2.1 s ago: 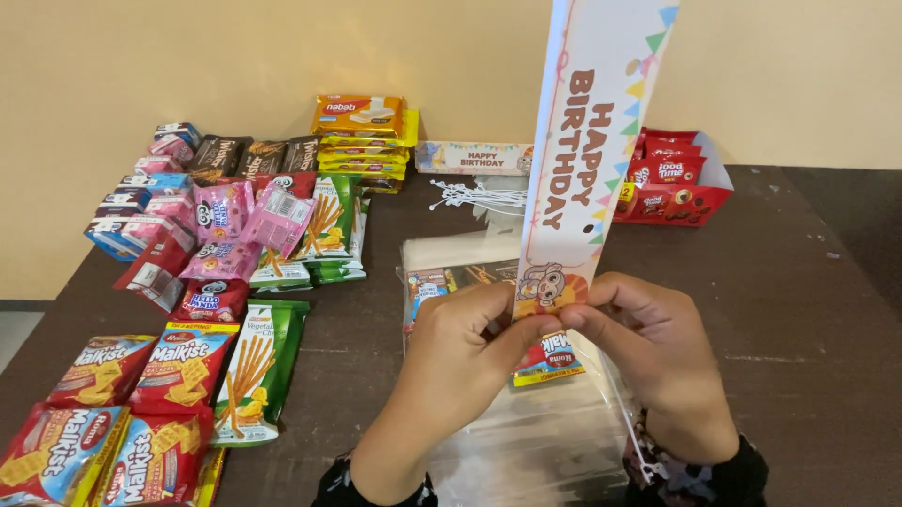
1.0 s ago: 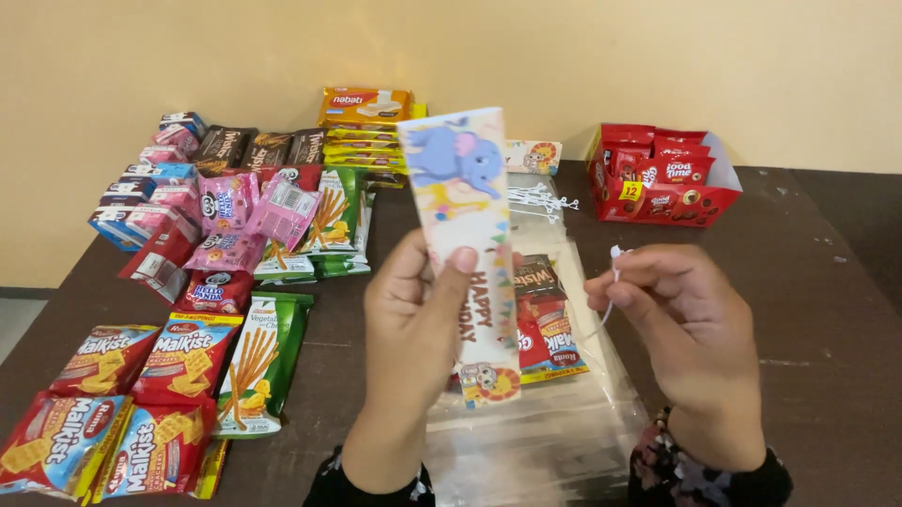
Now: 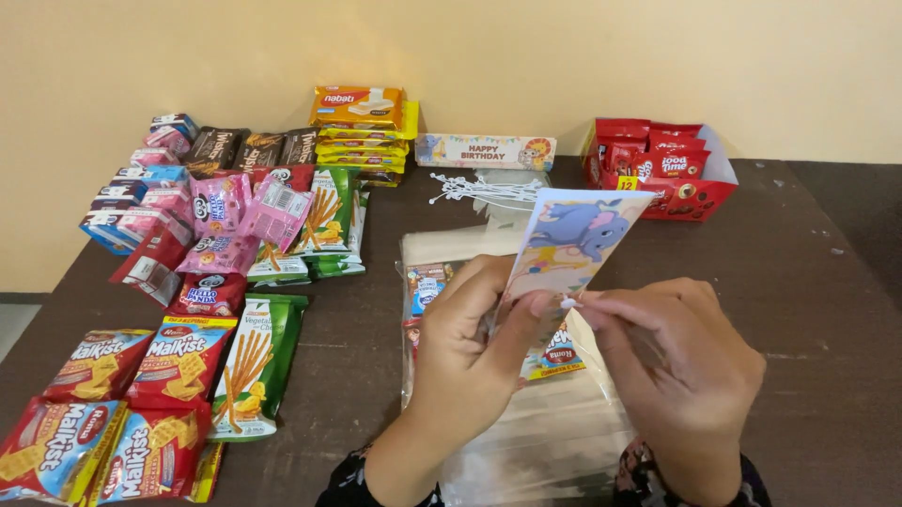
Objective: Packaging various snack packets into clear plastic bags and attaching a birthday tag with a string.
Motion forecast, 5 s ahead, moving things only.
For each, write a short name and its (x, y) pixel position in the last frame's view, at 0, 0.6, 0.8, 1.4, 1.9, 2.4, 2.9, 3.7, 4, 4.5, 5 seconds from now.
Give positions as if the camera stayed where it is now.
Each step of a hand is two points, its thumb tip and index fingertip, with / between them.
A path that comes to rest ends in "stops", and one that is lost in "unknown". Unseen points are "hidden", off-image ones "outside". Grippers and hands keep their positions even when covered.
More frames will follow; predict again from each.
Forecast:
Happy Birthday paper tag: (554, 275) (566, 358) (550, 345) (553, 317) (555, 339) (548, 318) (550, 318) (562, 363) (623, 271) (616, 249) (620, 241)
white plastic string handle: (578, 303) (636, 335) (594, 336) (590, 352) (665, 300) (737, 292) (779, 299) (773, 303) (619, 299) (639, 327) (648, 325)
left hand: (539, 294)/(552, 274) (537, 323)/(568, 324) (538, 344)/(570, 353) (563, 355)/(585, 371) (580, 350)/(592, 373) (574, 367)/(589, 383) (585, 368)/(587, 379) (545, 375)/(570, 372) (554, 336)/(556, 290) (544, 334)/(538, 321) (541, 330)/(540, 321)
right hand: (596, 303)/(593, 303) (604, 345)/(615, 319) (608, 346)/(612, 337) (607, 352)/(598, 346) (588, 346)/(592, 343) (606, 361)/(607, 359) (609, 364)/(595, 360) (590, 368)/(592, 364) (623, 310)/(641, 307) (639, 284)/(667, 261) (642, 279)/(663, 250)

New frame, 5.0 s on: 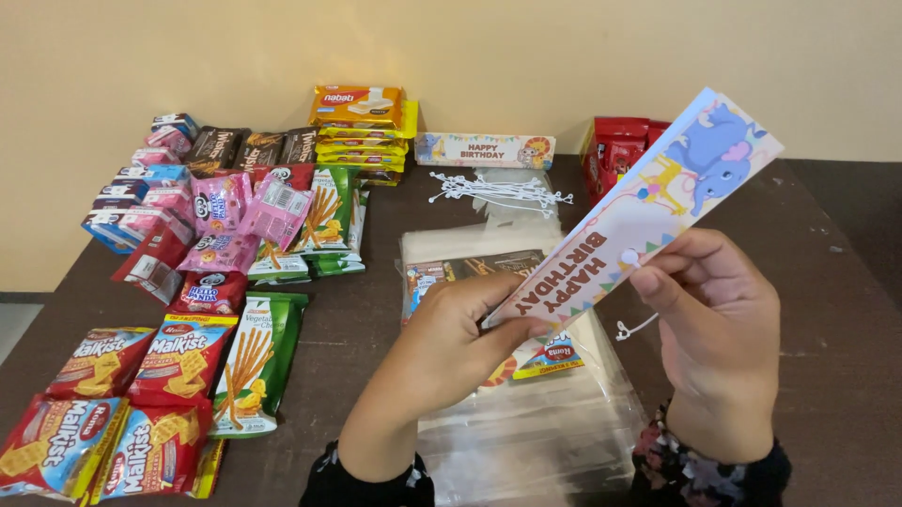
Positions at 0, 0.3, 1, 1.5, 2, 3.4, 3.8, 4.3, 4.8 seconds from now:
Happy Birthday paper tag: (620, 237) (622, 240) (624, 239) (534, 182) (483, 163) (557, 180) (571, 202) (559, 372) (547, 399)
white plastic string handle: (648, 320) (653, 320) (656, 318) (623, 230) (608, 192) (691, 230) (703, 244) (710, 362) (681, 425)
left hand: (542, 324)/(542, 316) (538, 325)/(538, 320) (542, 327)/(541, 319) (510, 281)/(512, 253) (487, 265)/(484, 242) (541, 284)/(538, 278) (552, 295)/(546, 286) (542, 307)/(557, 307) (543, 350)/(562, 350)
right hand: (643, 274)/(664, 245) (646, 273)/(669, 244) (645, 271)/(666, 248) (647, 262)/(624, 255) (646, 263)/(624, 267) (604, 287)/(632, 277) (592, 298)/(641, 289) (582, 311)/(594, 278) (593, 337)/(588, 329)

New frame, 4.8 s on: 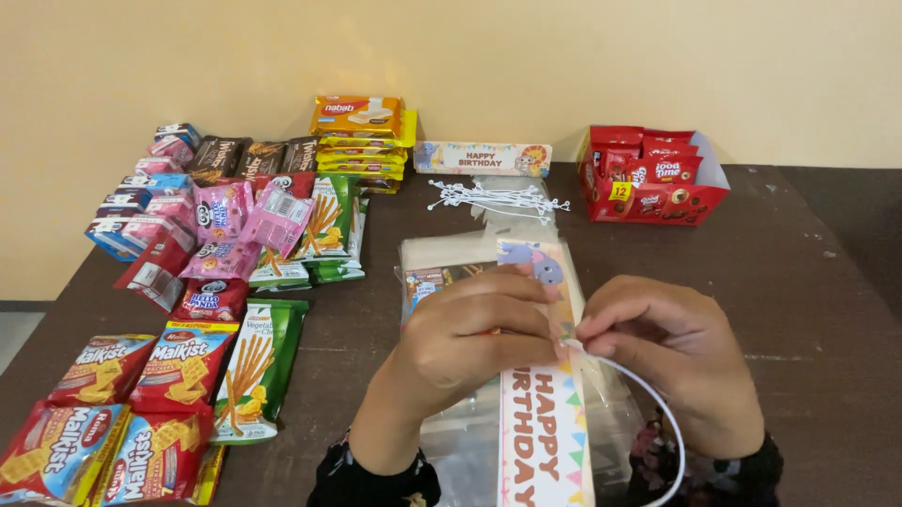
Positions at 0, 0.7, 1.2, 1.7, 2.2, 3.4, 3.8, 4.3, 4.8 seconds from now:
Happy Birthday paper tag: (543, 401) (560, 403) (566, 403) (572, 409) (578, 407) (579, 421) (579, 420) (580, 420) (575, 401)
white plastic string handle: (674, 427) (674, 472) (677, 480) (687, 486) (702, 482) (748, 449) (738, 452) (739, 455) (729, 422)
left hand: (538, 353)/(557, 354) (567, 381)/(570, 384) (579, 375)/(566, 360) (576, 369)/(563, 376) (573, 370)/(573, 373) (573, 379)/(580, 386) (568, 387)/(582, 384) (569, 383)/(582, 377) (554, 355)/(570, 340)
right hand: (588, 341)/(583, 334) (596, 375)/(597, 370) (603, 375)/(588, 371) (624, 382)/(588, 373) (641, 414)/(589, 363) (624, 382)/(594, 382) (617, 383)/(595, 381) (614, 373)/(596, 380) (611, 364)/(593, 345)

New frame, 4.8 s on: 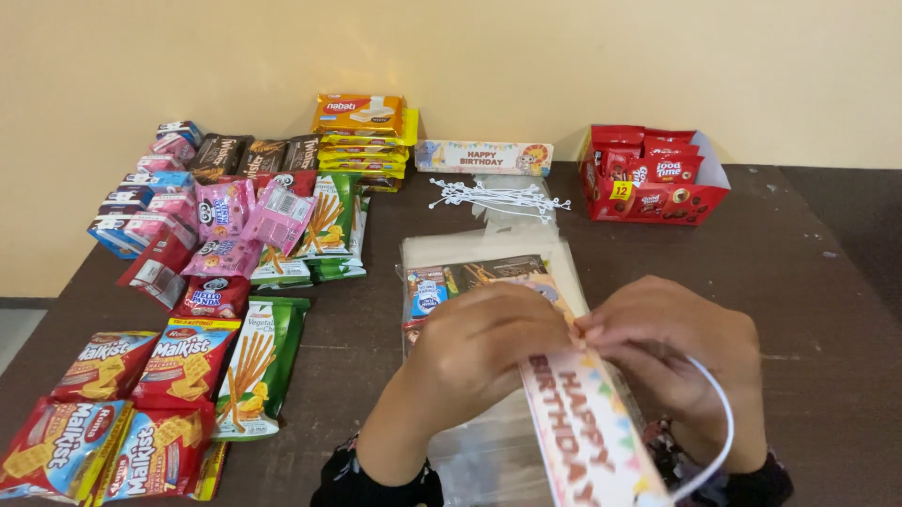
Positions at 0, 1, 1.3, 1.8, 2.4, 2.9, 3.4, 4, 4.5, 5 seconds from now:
Happy Birthday paper tag: (575, 401) (544, 252) (551, 251) (727, 282) (693, 400) (687, 395) stops
white plastic string handle: (729, 422) (622, 290) (614, 288) (754, 347) (734, 439) (741, 411) stops
clear plastic bag filled with snacks: (472, 279) (472, 279) (472, 279) (472, 279) (472, 279) (496, 398) (494, 404) (494, 398) stops
left hand: (555, 355)/(570, 340) (518, 278)/(519, 277) (521, 281)/(526, 274) (498, 368)/(478, 303) (471, 468)/(460, 412) (466, 472)/(476, 452) (428, 496)/(431, 481) (441, 485)/(420, 460) (444, 487)/(422, 448) (428, 476)/(426, 486)
right hand: (612, 364)/(593, 345) (620, 269)/(613, 247) (620, 266)/(624, 241) (795, 272)/(815, 268) (694, 364)/(697, 350) (578, 466)/(572, 432) (619, 469)/(603, 454) (611, 466)/(600, 444) (621, 446)/(607, 433) (604, 468)/(585, 453)

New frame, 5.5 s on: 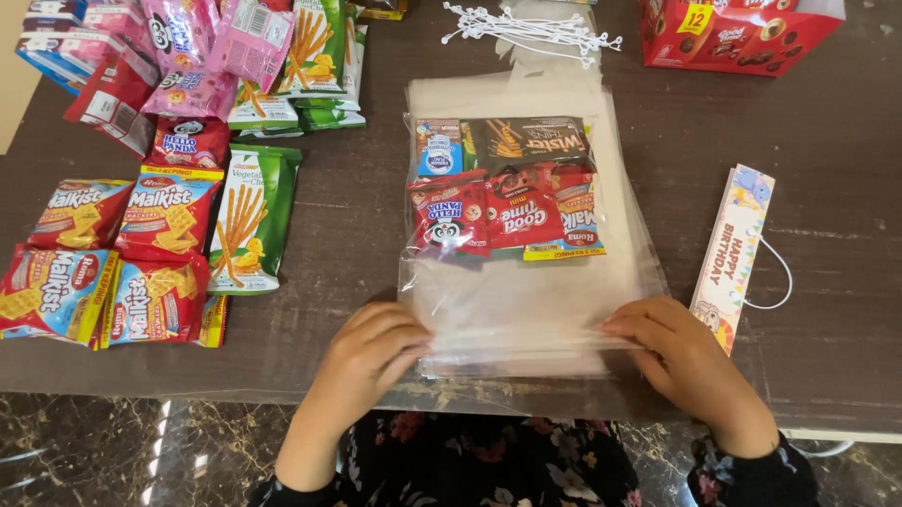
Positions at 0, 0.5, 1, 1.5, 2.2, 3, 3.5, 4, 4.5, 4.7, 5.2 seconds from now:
clear plastic bag filled with snacks: (510, 230) (511, 228) (514, 228) (514, 227) (512, 225) (510, 222) (510, 219) (508, 212) (507, 210) stops
left hand: (432, 354)/(429, 340) (413, 322)/(409, 311) (420, 328)/(417, 309) (416, 326)/(411, 311) (483, 379)/(468, 330) (465, 325)/(460, 318) (457, 325)/(463, 312) (484, 292)/(487, 295) (480, 293)/(485, 283) (475, 288)/(483, 278) (473, 278)/(474, 279)
right hand: (629, 341)/(602, 326) (630, 325)/(632, 310) (631, 326)/(624, 307) (633, 316)/(627, 304) (553, 349)/(546, 330) (560, 337)/(564, 298) (565, 306)/(564, 303) (571, 315)/(567, 303) (587, 302)/(577, 289) (579, 300)/(577, 281) (573, 296)/(575, 267)

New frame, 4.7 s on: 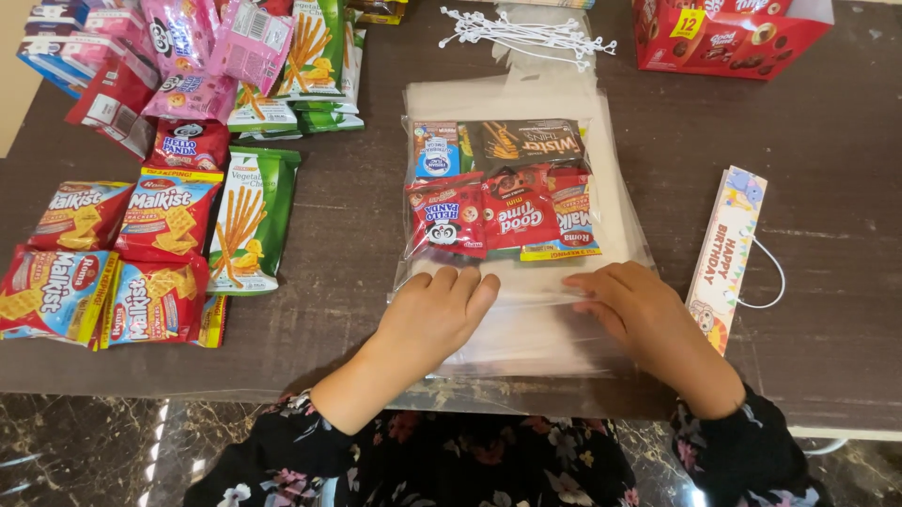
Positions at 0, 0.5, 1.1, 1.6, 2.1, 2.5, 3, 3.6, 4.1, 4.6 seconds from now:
Happy Birthday paper tag: (724, 262) (724, 262) (724, 262) (724, 262) (724, 262) (724, 262) (724, 262) (716, 280) (717, 279) (714, 270)
white plastic string handle: (782, 279) (782, 279) (782, 279) (782, 279) (782, 279) (782, 279) (782, 279) (772, 286) (783, 293) (762, 288)
clear plastic bag filled with snacks: (505, 215) (504, 210) (503, 207) (503, 202) stops
left hand: (474, 292)/(482, 283) (472, 283)/(473, 284) (462, 282)/(469, 280) (446, 286)/(439, 274) (444, 281)/(446, 260) (472, 281)/(480, 272) (508, 271)/(515, 269) (494, 274)/(512, 269) (497, 271)/(519, 251) (494, 265)/(525, 258)
right hand: (576, 304)/(574, 286) (570, 300)/(572, 271) (579, 290)/(580, 271) (591, 282)/(591, 258) (581, 268)/(571, 261) (582, 269)/(572, 262) (591, 276)/(583, 262) (735, 330)/(722, 311) (719, 325)/(705, 304) (706, 299)/(702, 301)

